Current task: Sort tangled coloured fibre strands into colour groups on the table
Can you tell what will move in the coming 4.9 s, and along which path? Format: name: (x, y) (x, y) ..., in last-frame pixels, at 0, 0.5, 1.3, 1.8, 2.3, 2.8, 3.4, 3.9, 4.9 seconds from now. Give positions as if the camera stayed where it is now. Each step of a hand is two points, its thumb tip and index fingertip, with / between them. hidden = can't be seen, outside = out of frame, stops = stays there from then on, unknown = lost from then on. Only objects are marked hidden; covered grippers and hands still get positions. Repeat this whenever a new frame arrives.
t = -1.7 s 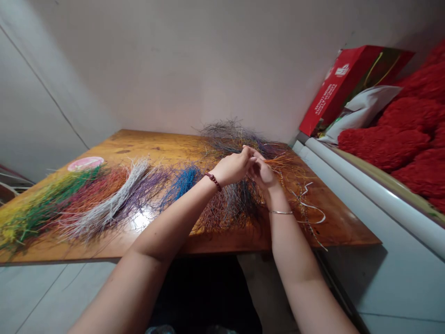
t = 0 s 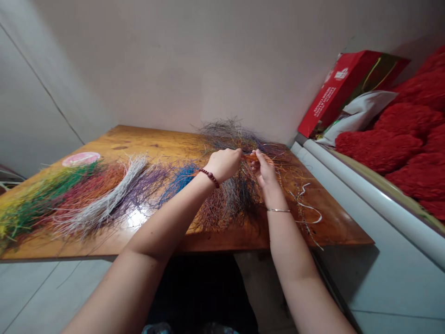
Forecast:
left hand: (241, 159)/(238, 160) (245, 160)/(237, 166) (255, 153)/(241, 161) (253, 154)/(246, 158) (250, 152)/(248, 153) (250, 149)/(248, 149) (252, 152)/(249, 152) (240, 135)/(237, 135) (241, 164)/(246, 153)
right hand: (257, 151)/(255, 152) (260, 149)/(258, 151) (252, 155)/(251, 157) (252, 155)/(250, 159) (253, 154)/(252, 155) (253, 154)/(252, 158) (252, 152)/(257, 166) (246, 155)/(253, 168) (238, 157)/(240, 171)

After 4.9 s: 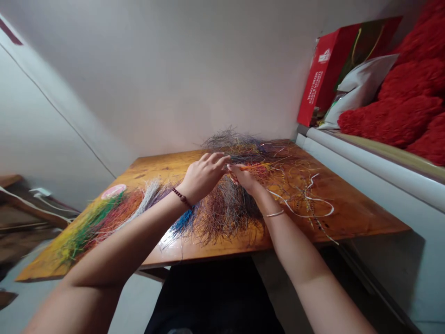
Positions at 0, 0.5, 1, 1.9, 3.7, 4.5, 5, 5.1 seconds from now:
bunch of orange fibre strands: (242, 169) (235, 169) (233, 171) (229, 172) (231, 172) (235, 167) (233, 165) (235, 164)
left hand: (227, 171)/(230, 160) (179, 162)/(184, 157) (143, 199)/(142, 203) (218, 169)/(219, 170) (89, 149)/(90, 152) (169, 185)/(164, 185) (211, 185)/(214, 182) (210, 182)/(214, 187)

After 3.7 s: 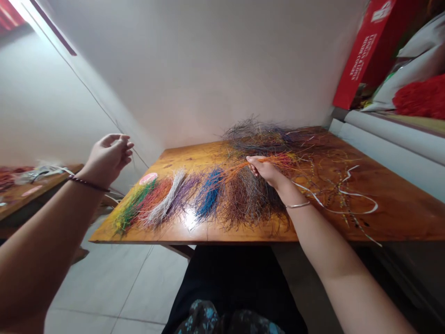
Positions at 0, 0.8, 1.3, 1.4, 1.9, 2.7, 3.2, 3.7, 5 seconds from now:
bunch of orange fibre strands: (254, 161) (259, 156) (256, 154) (259, 152) (265, 153) (248, 164) (222, 152) (128, 175) (144, 189)
left hand: (131, 139)/(132, 142) (193, 174)/(189, 173) (234, 173)/(237, 171) (234, 170)/(237, 176) (170, 154)/(181, 156) (240, 166)/(238, 175) (214, 155)/(214, 165) (132, 171)/(134, 179) (148, 183)/(148, 187)
right hand: (247, 157)/(253, 168) (253, 148)/(261, 162) (256, 146)/(266, 160) (258, 145)/(268, 159) (261, 143)/(266, 158) (242, 158)/(248, 173) (236, 173)/(244, 180) (240, 159)/(244, 173) (238, 163)/(244, 175)

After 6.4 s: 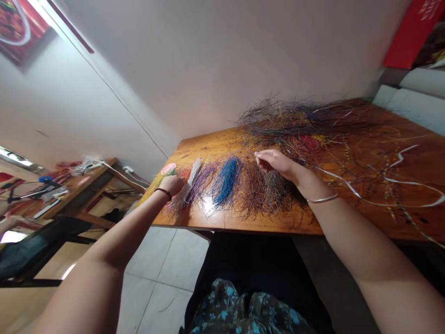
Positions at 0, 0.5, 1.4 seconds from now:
left hand: (181, 182)/(180, 187) (186, 184)/(183, 187) (172, 188)/(174, 174)

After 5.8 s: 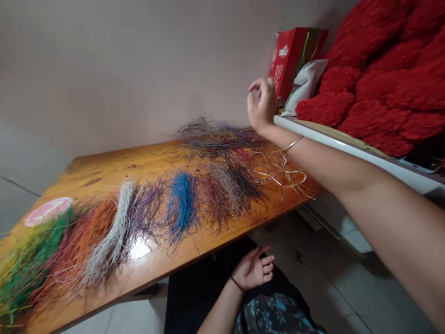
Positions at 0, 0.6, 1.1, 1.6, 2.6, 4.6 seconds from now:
small bunch of dark fibre strands: hidden (220, 145) (219, 137) (218, 141) (222, 124) (228, 107)
right hand: (246, 100)/(246, 95) (216, 147)/(219, 142) (220, 136)/(221, 134) (219, 144)/(218, 137) (222, 126)/(225, 131) (220, 103)/(227, 107)

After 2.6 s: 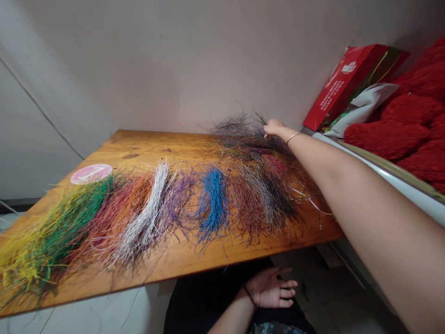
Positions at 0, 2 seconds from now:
small bunch of dark fibre strands: (264, 129) (278, 113)
right hand: (264, 131)/(265, 137) (273, 108)/(275, 114)

